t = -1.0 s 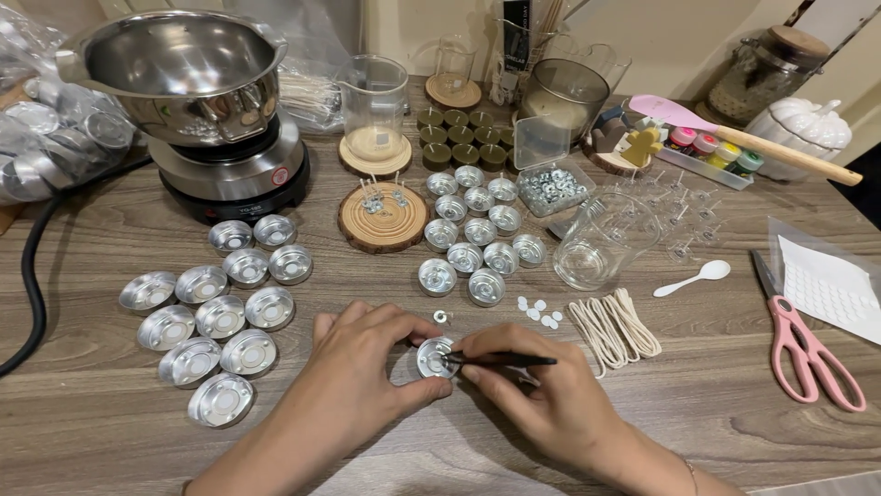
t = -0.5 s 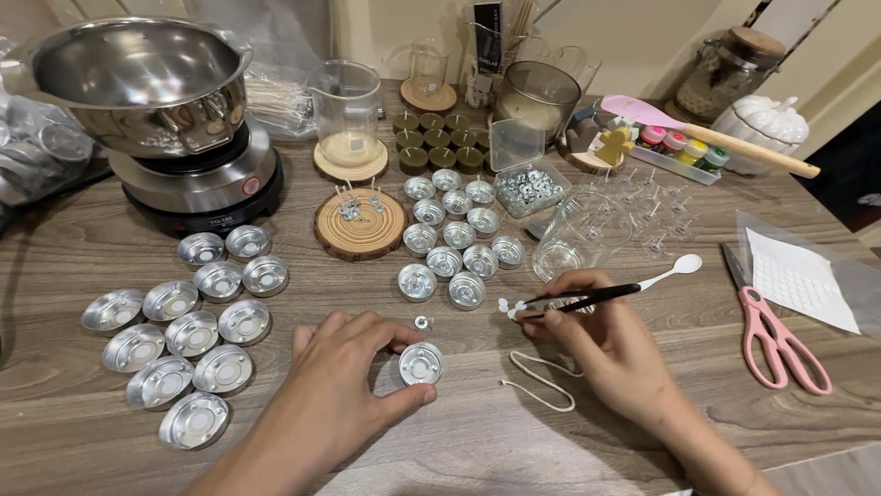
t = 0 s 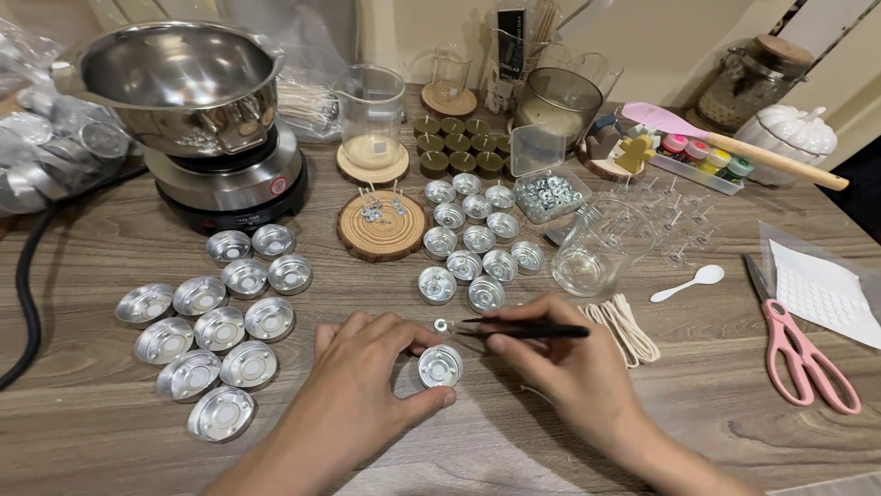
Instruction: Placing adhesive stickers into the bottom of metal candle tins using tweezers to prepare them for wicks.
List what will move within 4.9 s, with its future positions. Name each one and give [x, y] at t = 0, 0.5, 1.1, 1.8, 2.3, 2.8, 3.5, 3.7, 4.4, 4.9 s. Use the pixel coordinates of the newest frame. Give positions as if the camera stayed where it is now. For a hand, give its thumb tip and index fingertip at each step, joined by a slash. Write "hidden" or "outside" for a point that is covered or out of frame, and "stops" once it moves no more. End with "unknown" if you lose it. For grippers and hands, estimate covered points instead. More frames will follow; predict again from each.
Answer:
black tweezers: [526, 328] [516, 326] [498, 355] [499, 361] [521, 340] [558, 319] [583, 305] [592, 298] [627, 282] [594, 264]
round metal candle tin: [440, 366] [431, 362] [432, 361] [431, 360] [417, 342] [413, 266] stops
round metal candle tin: [289, 273] [289, 273] [289, 273] [289, 273] [289, 273] [289, 273] [290, 283] [304, 265] [435, 348] [440, 354]
small metal wick tab: [440, 325] [446, 329] [432, 359] [433, 364] hidden hidden hidden hidden hidden hidden
left hand: [447, 403]/[431, 354] [441, 398]/[419, 347] [443, 400]/[422, 344] [441, 398]/[424, 347] [433, 379]/[419, 330] [413, 293]/[392, 237] [317, 301]/[299, 265] [302, 281]/[288, 277] [435, 364]/[414, 300] [361, 238]/[347, 222]
right hand: [498, 343]/[501, 322] [488, 338]/[489, 321] [471, 370]/[473, 356] [473, 377]/[474, 359] [493, 356]/[490, 329] [530, 328]/[537, 306] [552, 309]/[556, 289] [563, 302]/[568, 280] [596, 284]/[603, 263] [564, 275]/[572, 250]

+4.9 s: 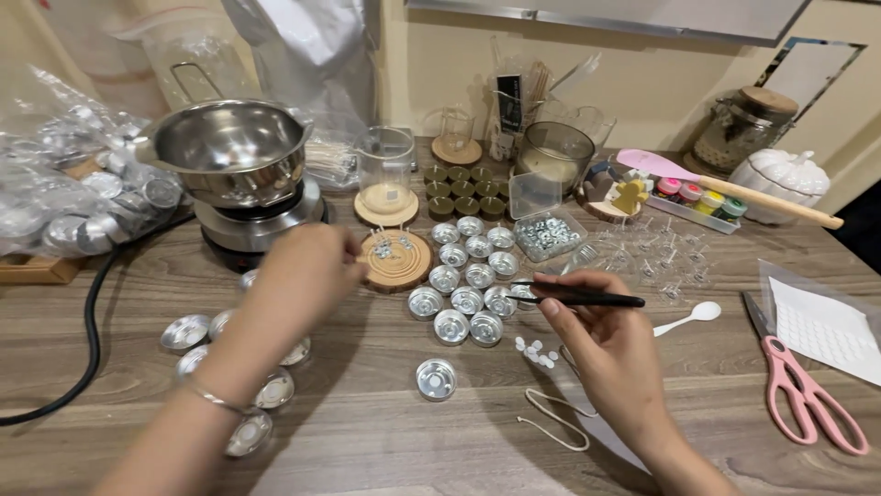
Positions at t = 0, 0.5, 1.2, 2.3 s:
black tweezers: [575, 295] [492, 378] [482, 382] [576, 339]
left hand: [368, 274]/[357, 259] [431, 404]/[433, 353] stops
right hand: [548, 305]/[556, 282] [472, 394]/[473, 375] [460, 399]/[464, 376] [554, 352]/[553, 333]

